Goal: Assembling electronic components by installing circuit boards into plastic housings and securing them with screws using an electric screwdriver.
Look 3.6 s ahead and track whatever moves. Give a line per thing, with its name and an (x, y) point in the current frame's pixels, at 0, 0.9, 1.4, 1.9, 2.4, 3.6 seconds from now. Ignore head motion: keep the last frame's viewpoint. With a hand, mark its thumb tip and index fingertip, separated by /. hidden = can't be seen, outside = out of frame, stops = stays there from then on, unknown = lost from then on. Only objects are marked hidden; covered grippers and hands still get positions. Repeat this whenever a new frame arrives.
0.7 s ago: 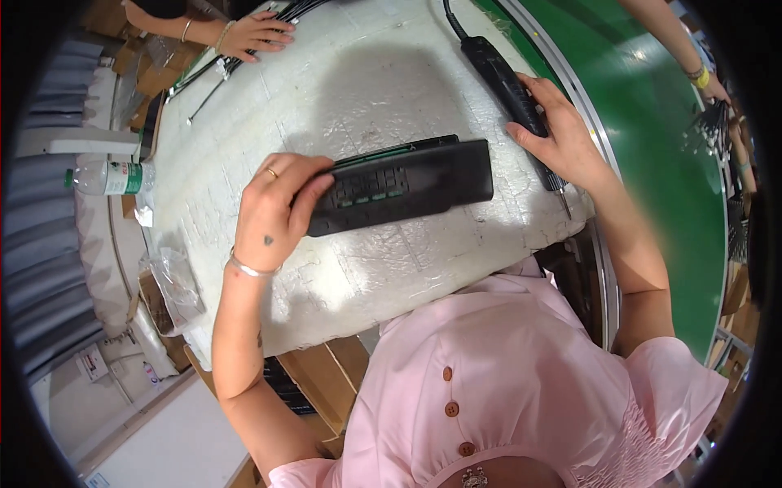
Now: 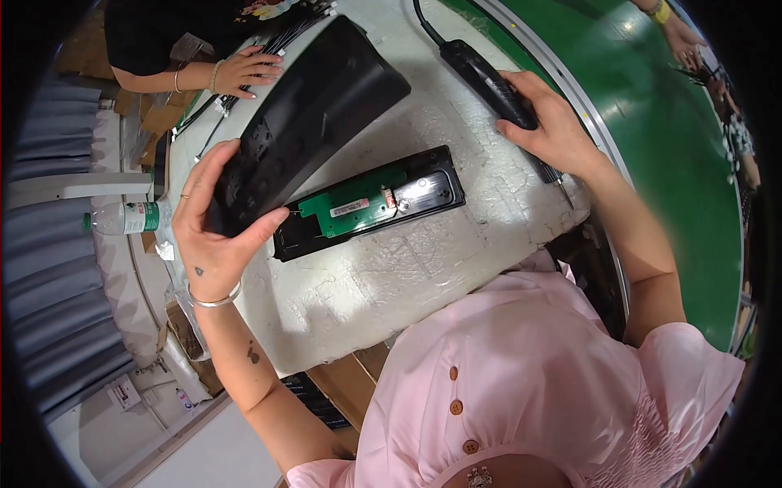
black plastic housing cover with display and buttons: (303, 120) (370, 203) (381, 220) (366, 215) (446, 190) (463, 190)
left hand: (289, 216)/(249, 149) (350, 250)/(341, 194) (374, 252)/(362, 200) (342, 272)/(315, 208) (326, 268)/(316, 212) (281, 242)/(248, 190)
right hand: (505, 122)/(505, 75) (506, 120)/(507, 62) (427, 239)/(375, 173) (409, 241)/(361, 177) (380, 256)/(350, 198) (397, 251)/(377, 175)

